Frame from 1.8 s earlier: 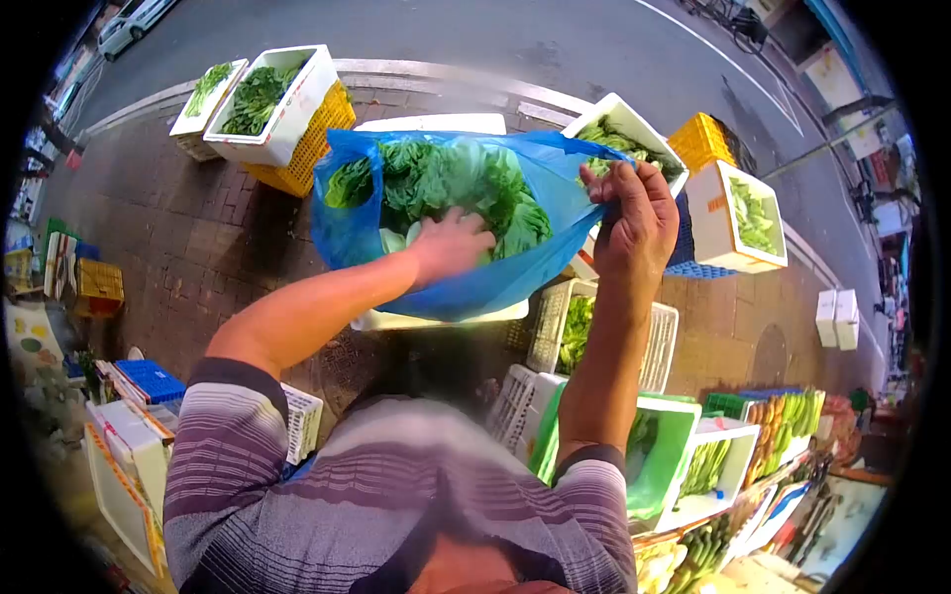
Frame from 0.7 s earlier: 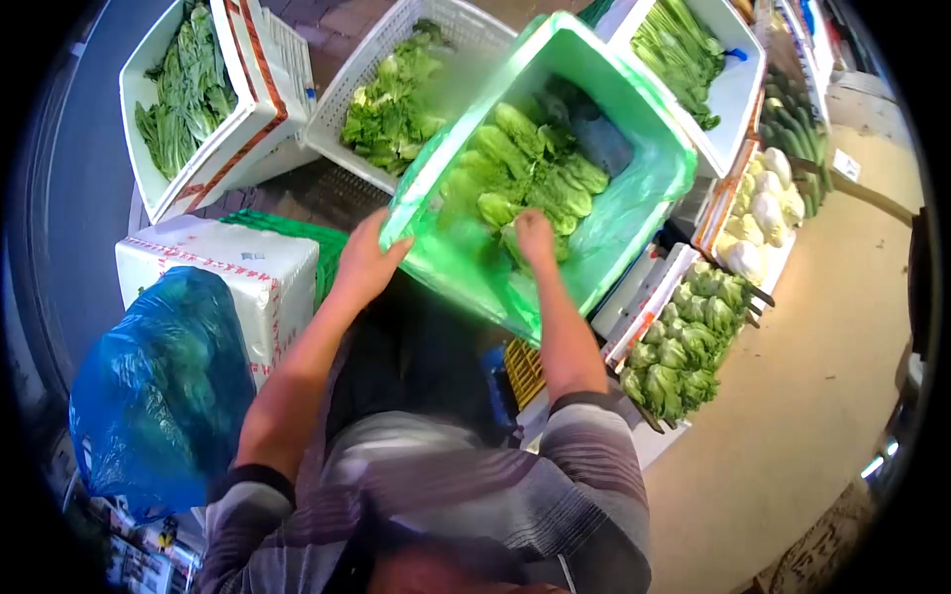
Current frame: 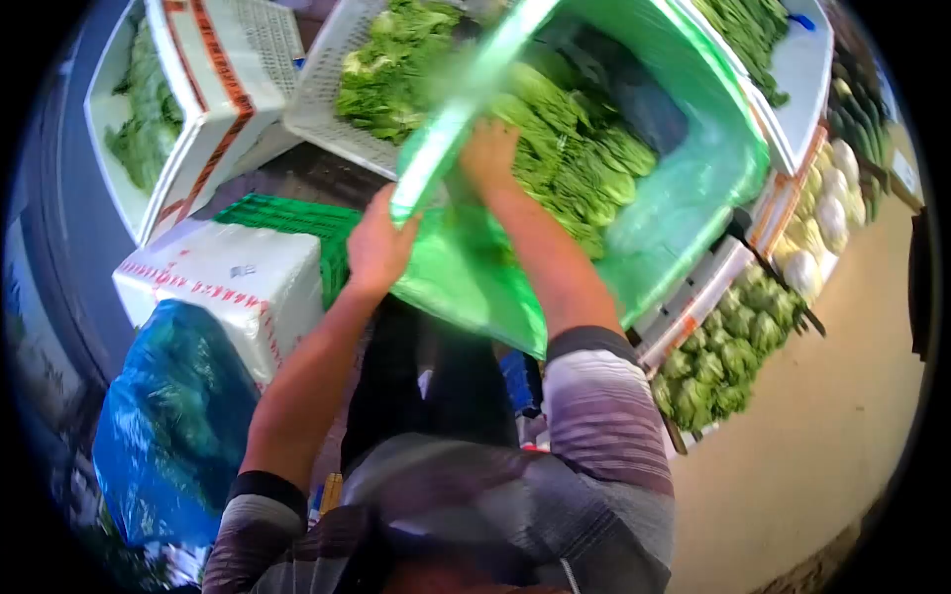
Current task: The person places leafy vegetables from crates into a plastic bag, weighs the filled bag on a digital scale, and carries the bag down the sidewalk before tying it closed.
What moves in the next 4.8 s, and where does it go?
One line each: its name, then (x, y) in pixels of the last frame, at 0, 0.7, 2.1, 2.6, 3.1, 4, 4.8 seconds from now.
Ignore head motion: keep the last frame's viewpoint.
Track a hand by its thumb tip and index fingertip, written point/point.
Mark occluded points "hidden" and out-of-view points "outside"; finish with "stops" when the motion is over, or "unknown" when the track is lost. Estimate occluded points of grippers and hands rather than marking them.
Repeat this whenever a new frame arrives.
pale green lettuce head: hidden hidden (560, 221) (450, 306) (392, 326) (312, 406) (192, 564)
large leafy lettuce head: hidden hidden hidden hidden (504, 153) (516, 231) (330, 349)
left hand: (415, 214)/(394, 186) (417, 217)/(396, 189) (429, 244)/(392, 193) (458, 332)/(441, 259) (384, 348)/(375, 274) (286, 436)/(298, 337) (179, 572)/(165, 545)
right hand: (470, 145)/(474, 136) (501, 152)/(503, 142) (598, 243)/(611, 229) (486, 193)/(493, 173) (459, 171)/(474, 148) (603, 197)/(558, 164) (314, 367)/(305, 294)

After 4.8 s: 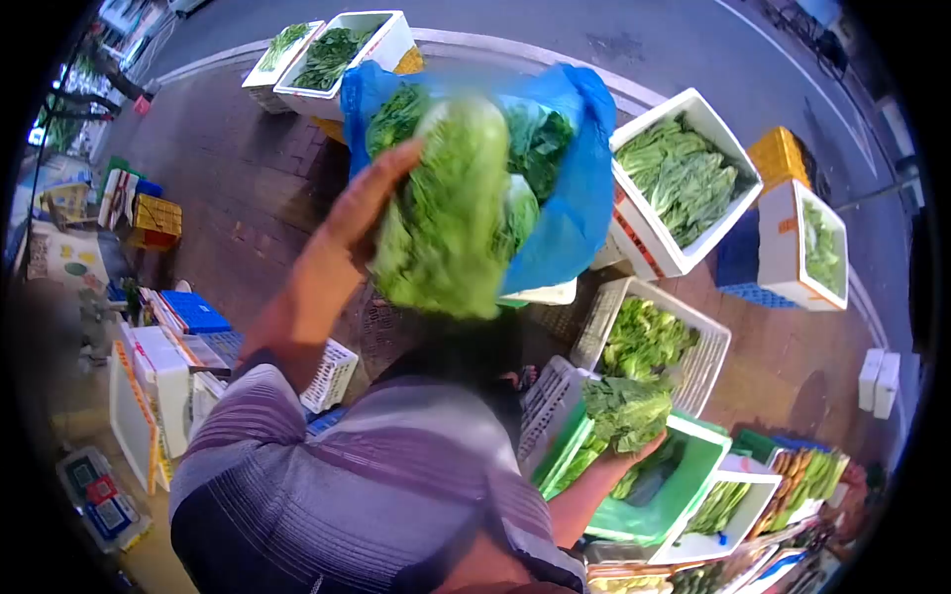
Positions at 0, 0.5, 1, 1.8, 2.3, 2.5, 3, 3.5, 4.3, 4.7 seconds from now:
pale green lettuce head: (446, 208) (503, 178) (556, 215) hidden hidden hidden hidden hidden hidden hidden
large leafy lettuce head: (627, 411) (618, 394) (623, 381) (635, 390) (661, 386) (661, 386) (655, 384) (655, 380) (650, 368) (649, 365)
left hand: (421, 142)/(472, 144) (526, 116)/(525, 125) (574, 220)/(559, 180) (652, 353)/(655, 376) (667, 348)/(668, 362) (664, 349)/(665, 360) (663, 354)/(658, 354) (663, 352)/(659, 346) (656, 335)/(658, 337) (653, 332)/(657, 334)
right hand: (665, 430)/(657, 402) (659, 411)/(651, 381) (668, 404)/(660, 374) (684, 397)/(684, 384) (649, 414)/(658, 411) (650, 418)/(653, 417) (649, 404)/(653, 401) (647, 400)/(651, 400) (694, 405)/(705, 399) (676, 396)/(674, 394)

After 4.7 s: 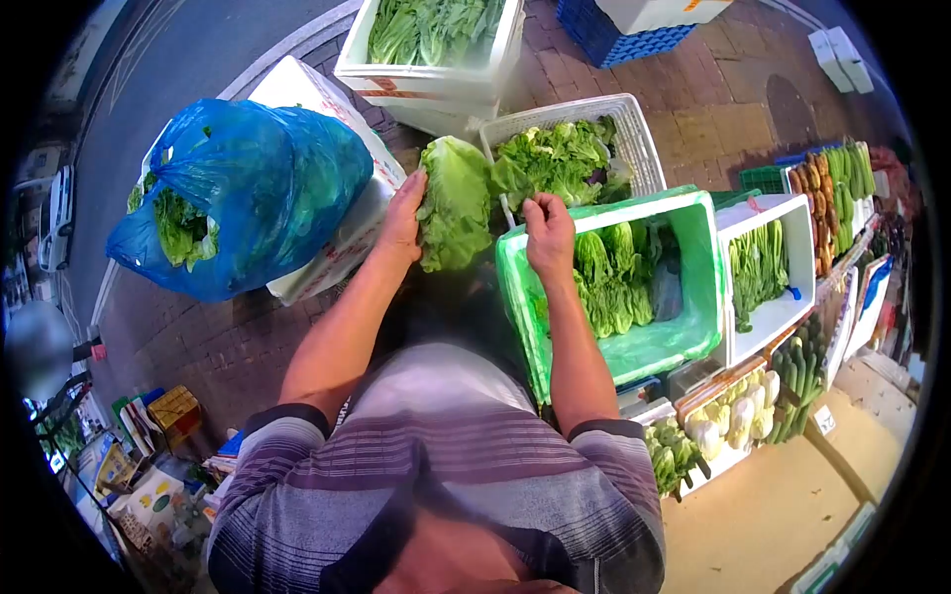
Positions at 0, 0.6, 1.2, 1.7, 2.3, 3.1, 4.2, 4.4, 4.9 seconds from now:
large leafy lettuce head: (456, 202) (424, 217) (325, 277) (147, 290) (162, 242) (156, 270) hidden hidden hidden
small romaine lettuce head: hidden hidden hidden hidden hidden hidden (568, 298) (569, 299) (629, 232)
left hand: (422, 172)/(441, 168) (406, 189)/(420, 165) (326, 272)/(342, 208) (104, 321)/(103, 286) (120, 319)/(120, 299) (119, 308)/(113, 281) (361, 286)/(360, 286) (409, 273)/(407, 272) (407, 275)/(402, 276)
right hand: (529, 202)/(530, 202) (479, 167)/(476, 157) (510, 175)/(539, 116) (152, 315)/(162, 248) (153, 239)/(172, 212) (173, 294)/(157, 271) (564, 319)/(593, 310) (572, 320)/(598, 314) (638, 240)/(665, 232)

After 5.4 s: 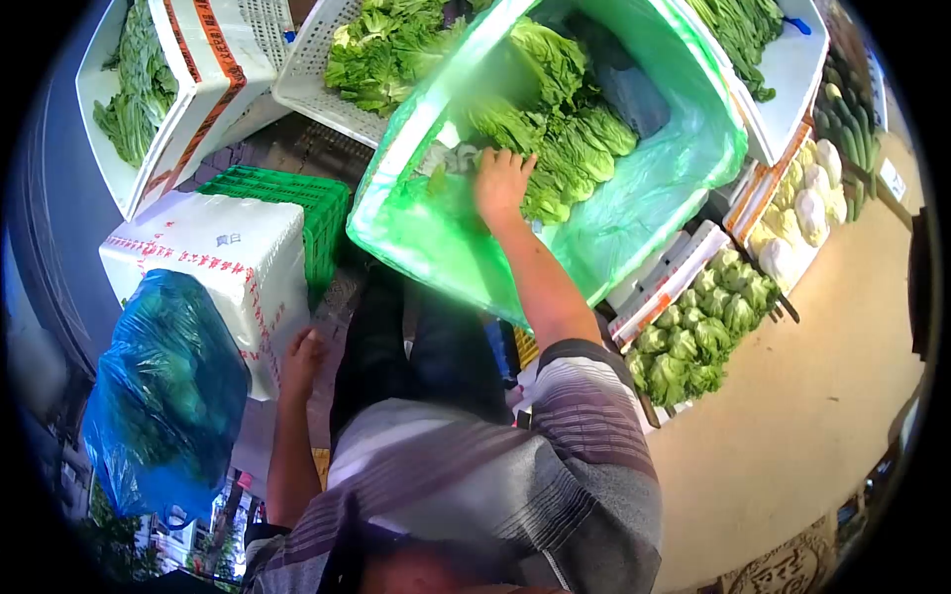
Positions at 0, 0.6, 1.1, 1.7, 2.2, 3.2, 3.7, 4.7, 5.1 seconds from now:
slender romaine lettuce head: (505, 131) (532, 142) (491, 110) stops
round green lettuce head: hidden (542, 192) (545, 176) (545, 168) (484, 207) (427, 218) (389, 227) (233, 356) (220, 362)
ruffled green lettuce head: hidden hidden hidden hidden (574, 165) (554, 153) (542, 188) (287, 297) (264, 303)
left hand: (312, 333)/(316, 329) (317, 322)/(321, 317) (316, 317)/(319, 312) (323, 310)/(326, 304) (424, 236)/(443, 233) (385, 202)/(432, 200) (335, 220)/(394, 195) (206, 383)/(229, 349) (194, 390)/(202, 361)
right hand: (490, 168)/(493, 156) (555, 135)/(563, 126) (559, 208)/(556, 209) (551, 189)/(561, 192) (488, 262)/(520, 237) (579, 181)/(568, 185) (561, 242)/(572, 237) (276, 411)/(278, 397) (255, 414)/(264, 410)

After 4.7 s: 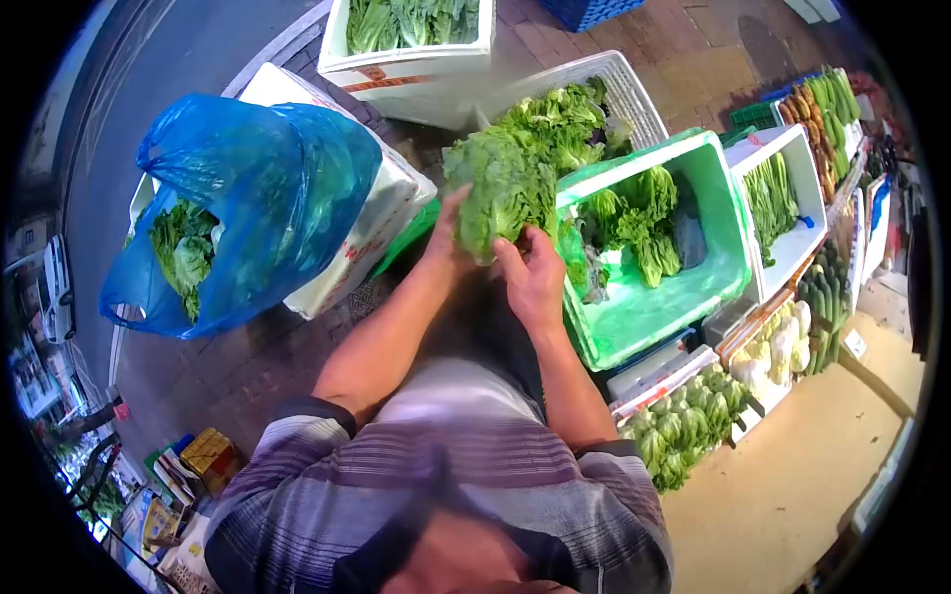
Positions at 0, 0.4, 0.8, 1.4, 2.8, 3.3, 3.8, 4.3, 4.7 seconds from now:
blue plastic bag: (245, 208) (245, 208) (245, 208) (245, 208) (246, 190) (239, 193) (233, 191) (249, 205) (221, 226)
round green lettuce head: (487, 190) (462, 186) (463, 173) (464, 174) (190, 225) (184, 238) (184, 238) hidden hidden
ruffled green lettuce head: (532, 196) (508, 189) (510, 175) (506, 126) (266, 134) (266, 134) (266, 134) hidden hidden
left hand: (458, 182)/(504, 180) (421, 182)/(469, 169) (422, 162)/(465, 142) (405, 173)/(454, 151) (167, 194)/(169, 186) (218, 193)/(201, 164) (110, 323)/(99, 331) (139, 265)/(142, 256) (139, 378)/(125, 362)
right hand: (505, 241)/(510, 235) (483, 232)/(485, 238) (497, 236)/(496, 222) (626, 103)/(622, 90) (131, 149)/(135, 139) (125, 151)/(128, 149) (130, 160)/(138, 164) (123, 220)/(145, 226) (114, 246)/(123, 256)

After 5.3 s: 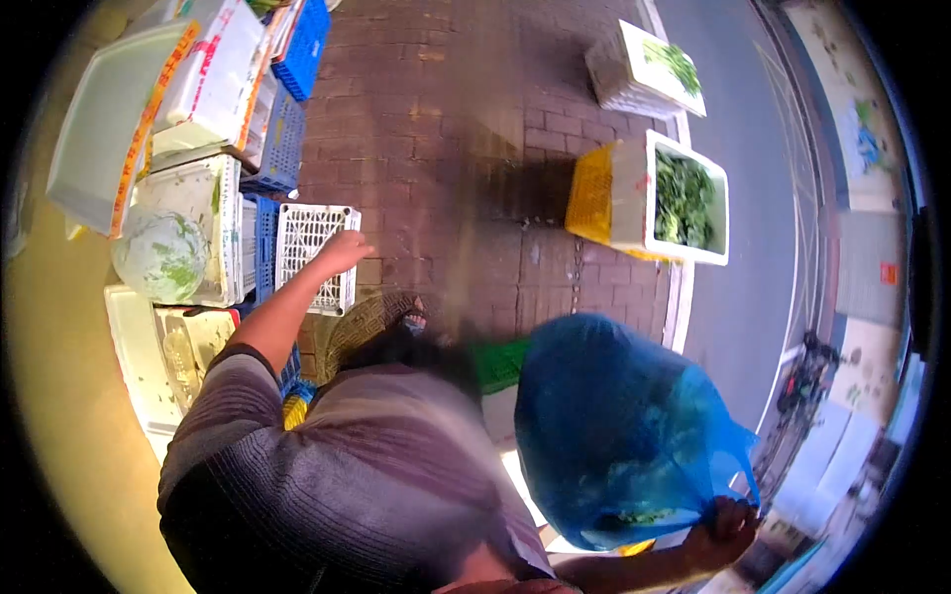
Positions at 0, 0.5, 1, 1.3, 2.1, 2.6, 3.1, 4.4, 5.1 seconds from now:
blue plastic bag: (624, 434) (552, 132) (536, 15) outside hidden hidden outside stops
left hand: (371, 251)/(361, 248) (292, 161)/(288, 172) (325, 99)/(329, 108) outside/(332, 7) outside outside outside outside outside
right hand: (762, 508)/(741, 523) (630, 143)/(628, 149) outside outside unknown

